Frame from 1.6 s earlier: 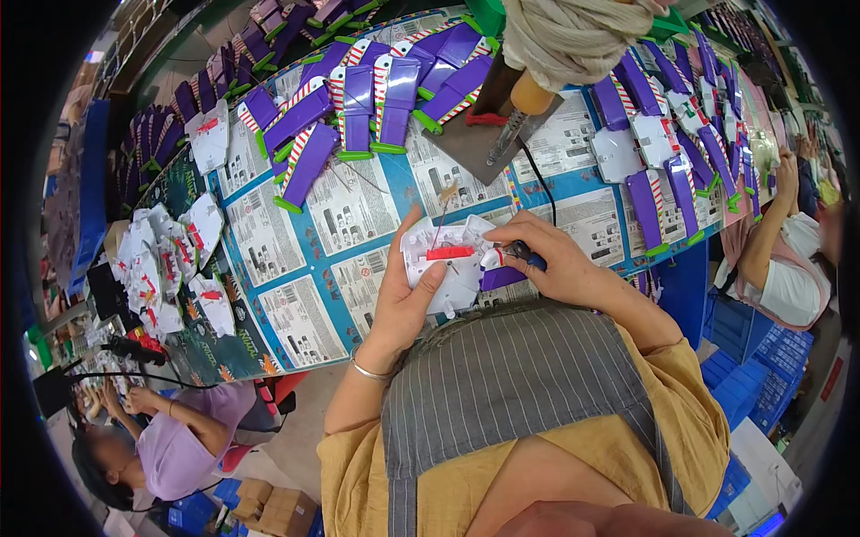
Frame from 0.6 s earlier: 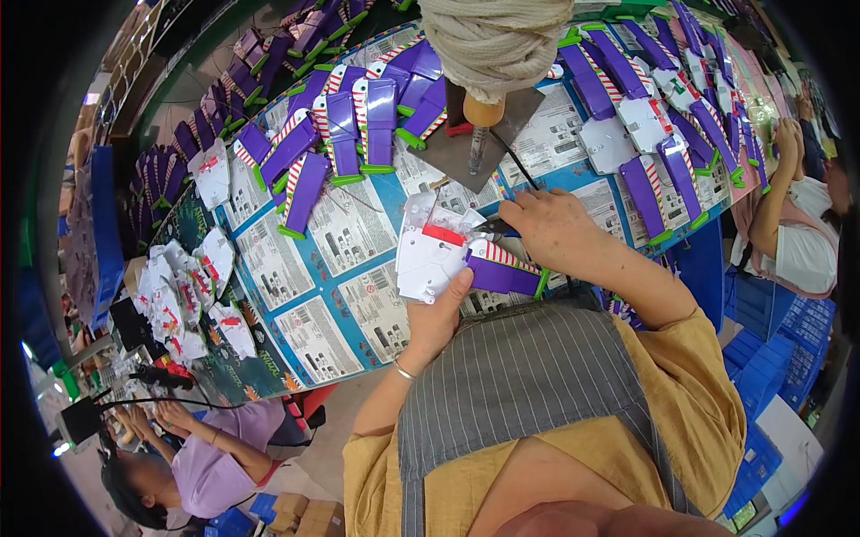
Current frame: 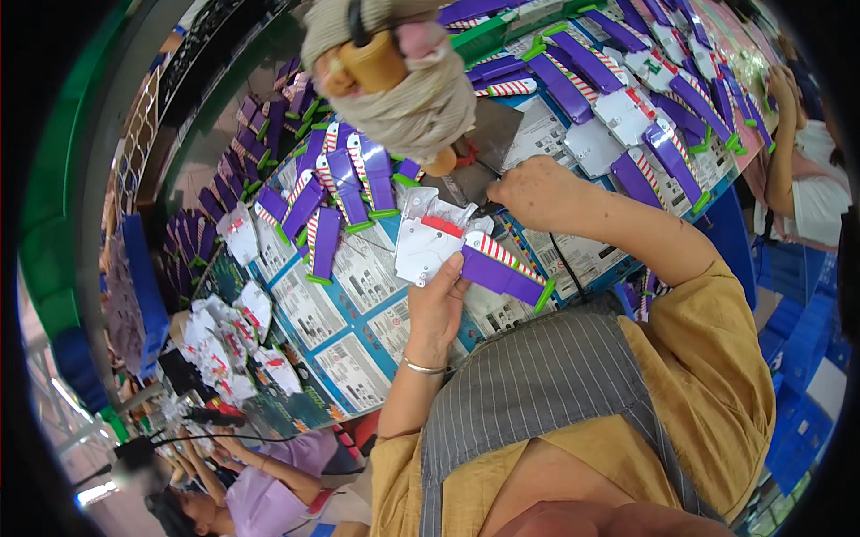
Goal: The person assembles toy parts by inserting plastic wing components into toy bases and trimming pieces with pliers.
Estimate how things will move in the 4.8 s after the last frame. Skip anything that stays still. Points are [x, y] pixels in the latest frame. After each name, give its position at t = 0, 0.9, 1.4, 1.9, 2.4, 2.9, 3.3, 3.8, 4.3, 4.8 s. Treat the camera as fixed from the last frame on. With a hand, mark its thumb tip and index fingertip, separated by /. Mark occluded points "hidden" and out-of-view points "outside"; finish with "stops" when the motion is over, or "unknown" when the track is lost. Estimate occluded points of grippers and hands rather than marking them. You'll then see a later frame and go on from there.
white toy base with purple wing attached: [429, 246] [417, 238] [420, 234] [436, 231] [491, 292] [491, 292] [495, 295] [485, 306] [481, 309] [483, 314]
purple striped toy wing: [301, 205] [301, 205] [301, 205] [301, 205] [305, 200] [325, 239] [451, 333] [447, 324] [438, 319] [437, 317]
blue-handled pliers: [490, 207] [489, 200] [489, 197] [496, 195] [528, 244] [567, 230] [526, 266] [504, 276] stops
left hand: [459, 258]/[442, 234] [454, 243]/[435, 219] [457, 241]/[437, 219] [467, 243]/[445, 220] [336, 216]/[316, 189] [324, 264]/[285, 252] [439, 343]/[430, 321] [431, 311]/[434, 302] [445, 306]/[437, 297] [451, 305]/[436, 295]
right hand: [515, 205]/[508, 196] [499, 210]/[495, 194] [497, 210]/[495, 193] [509, 206]/[503, 191] [550, 238]/[542, 231] [575, 225]/[545, 208] [535, 276]/[501, 254] [520, 287]/[468, 258] [518, 286]/[498, 264] [520, 287]/[496, 265]

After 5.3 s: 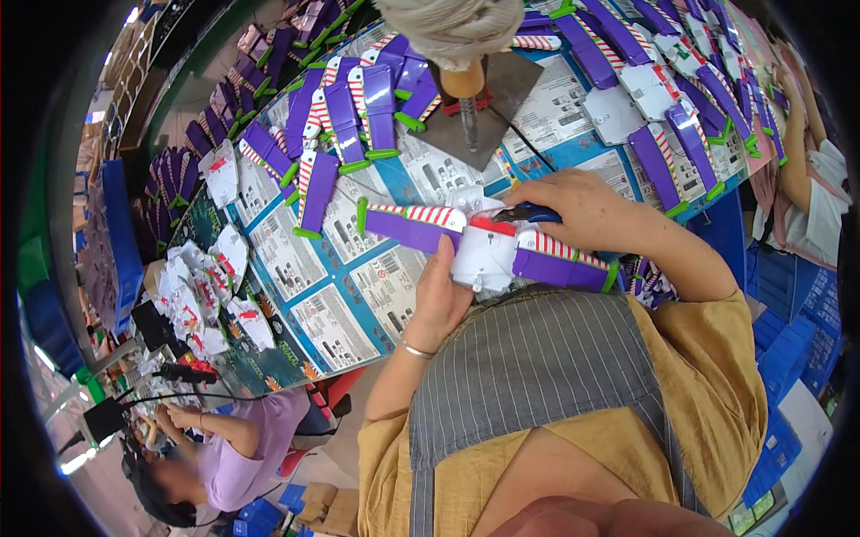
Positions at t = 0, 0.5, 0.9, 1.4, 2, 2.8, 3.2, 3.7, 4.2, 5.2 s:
white toy base with purple wing attached: [485, 254] [492, 246] [475, 224] [468, 205] [474, 207] [475, 204] [497, 236] [520, 255] [520, 255] hidden
purple striped toy wing: [410, 227] [418, 217] [412, 188] [404, 159] [405, 160] [405, 160] [426, 193] [456, 224] [456, 224] hidden
blue-handled pliers: [524, 213] [502, 186] [495, 166] [497, 152] [500, 152] [499, 152] [518, 175] [547, 197] [515, 200] [744, 85]
white toy base with red bar: [219, 173] [219, 173] [219, 173] [219, 173] [219, 173] [219, 173] [219, 173] [226, 166] [277, 245] [463, 242]
left hand: [438, 236]/[462, 217] [456, 231]/[468, 211] [436, 200]/[452, 185] [418, 178]/[442, 164] [421, 178]/[445, 166] [421, 178]/[446, 166] [452, 215]/[474, 204] [243, 191]/[210, 161] [291, 273]/[277, 254] [364, 169]/[355, 137]
right hand: [531, 224]/[515, 201] [532, 174]/[527, 167] [531, 164]/[522, 158] [524, 160]/[506, 151] [522, 165]/[508, 151] [533, 158]/[503, 148] [542, 174]/[523, 162] [572, 195]/[569, 190] [557, 205]/[553, 194] [731, 87]/[723, 71]

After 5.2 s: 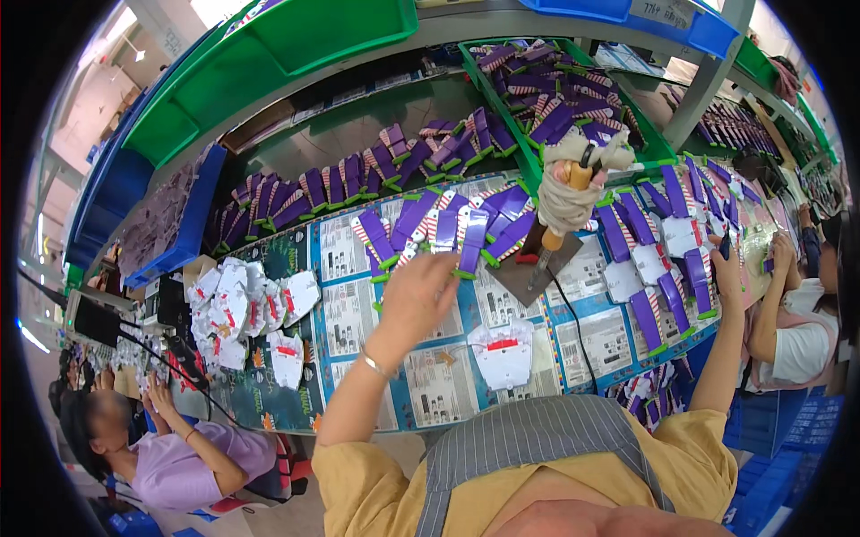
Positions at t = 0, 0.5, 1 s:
blue-handled pliers: [724, 247] [664, 281] [574, 321]
left hand: [452, 281]/[456, 257] [475, 179]/[465, 129] [438, 165]/[461, 129]
right hand: [714, 251]/[710, 240] [672, 296]/[670, 269] [582, 323]/[575, 304]

